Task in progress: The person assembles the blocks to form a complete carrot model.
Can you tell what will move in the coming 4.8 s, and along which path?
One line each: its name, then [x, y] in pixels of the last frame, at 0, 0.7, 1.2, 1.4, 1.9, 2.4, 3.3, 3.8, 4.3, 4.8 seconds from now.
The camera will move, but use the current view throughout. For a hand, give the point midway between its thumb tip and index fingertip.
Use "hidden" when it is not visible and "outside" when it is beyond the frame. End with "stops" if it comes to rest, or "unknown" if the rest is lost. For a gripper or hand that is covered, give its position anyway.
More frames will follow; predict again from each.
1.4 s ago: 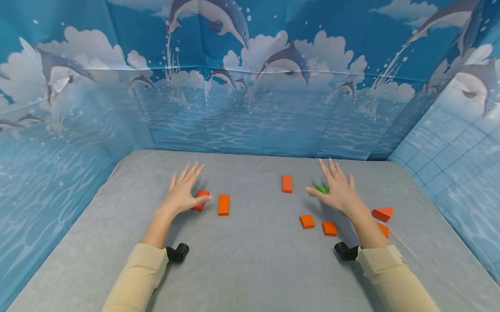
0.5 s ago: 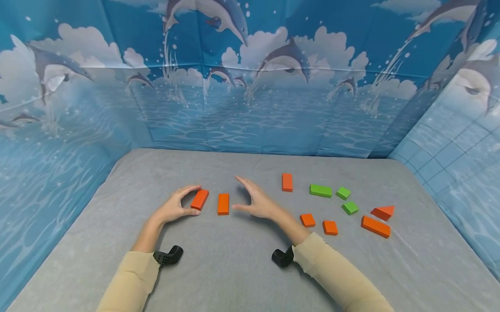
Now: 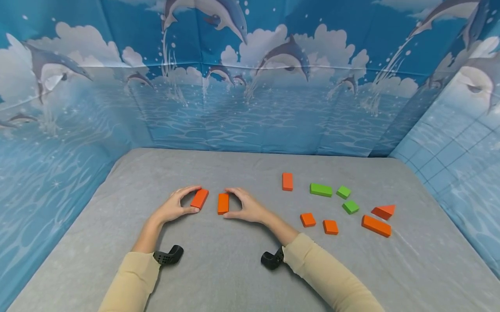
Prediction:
orange rectangular block: [200, 198] [200, 199] [200, 199] [200, 199] [200, 199] [216, 193] [252, 200] stops
orange rectangular block: [223, 204] [231, 200] [258, 200] [260, 200] stops
right hand: [232, 202] [239, 200] [266, 200] [269, 201] [270, 202] [270, 202] [270, 202] [270, 202] [270, 201] [292, 175]

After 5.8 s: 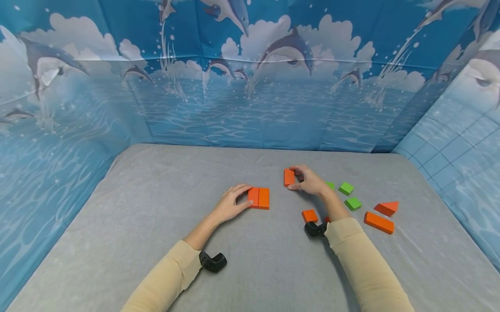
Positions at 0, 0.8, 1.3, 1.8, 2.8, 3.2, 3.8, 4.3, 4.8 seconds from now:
orange rectangular block: [289, 178] [277, 198] stops
small orange square block: [309, 216] [309, 216] [309, 216] [309, 216] [309, 216] [309, 216] [310, 217] [276, 209] [260, 211]
right hand: [296, 177] [284, 197] [282, 199] [281, 200] [317, 205] [319, 216] [316, 216] [284, 211] [267, 213]

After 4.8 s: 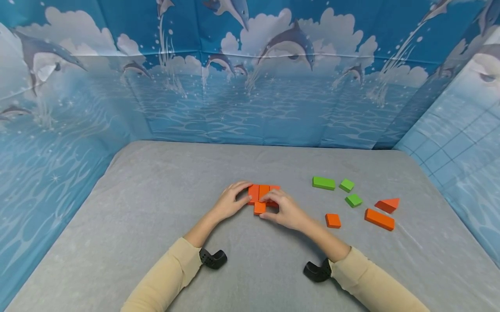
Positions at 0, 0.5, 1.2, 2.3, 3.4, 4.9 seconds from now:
small orange square block: [334, 221] [334, 221] [334, 221] [334, 221] [321, 212] [270, 209]
right hand: [267, 210] [267, 211] [267, 211] [332, 214] [328, 213] [277, 211]

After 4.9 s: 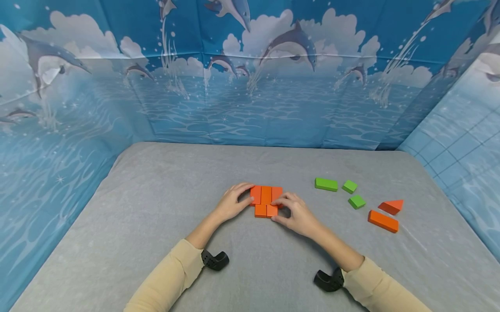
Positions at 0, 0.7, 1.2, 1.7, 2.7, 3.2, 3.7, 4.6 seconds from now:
orange rectangular block: [384, 221] [384, 221] [384, 221] [384, 221] [383, 221] [380, 218] [320, 212] [269, 223]
right hand: [279, 212] [279, 213] [306, 201] [364, 207] [392, 221] [387, 218] [329, 213] [278, 225]

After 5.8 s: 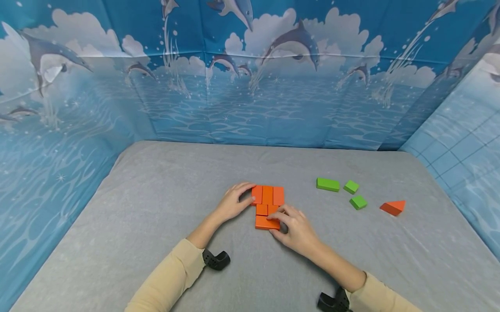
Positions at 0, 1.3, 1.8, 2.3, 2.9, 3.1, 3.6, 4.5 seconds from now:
orange triangular block: [394, 207] [394, 207] [394, 207] [394, 207] [393, 208] [391, 203] [335, 199] [269, 228]
right hand: [276, 226] [284, 216] [351, 190] [399, 203] [403, 208] [400, 205] [344, 201] [276, 231]

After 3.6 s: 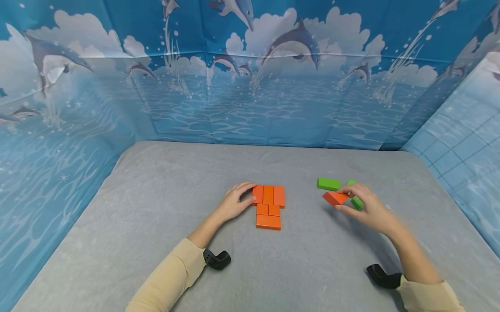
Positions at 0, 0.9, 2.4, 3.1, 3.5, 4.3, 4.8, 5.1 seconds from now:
orange triangular block: [336, 198] [270, 228] stops
right hand: [345, 201] [277, 231] [274, 233] [274, 233] [274, 233] [345, 181] stops

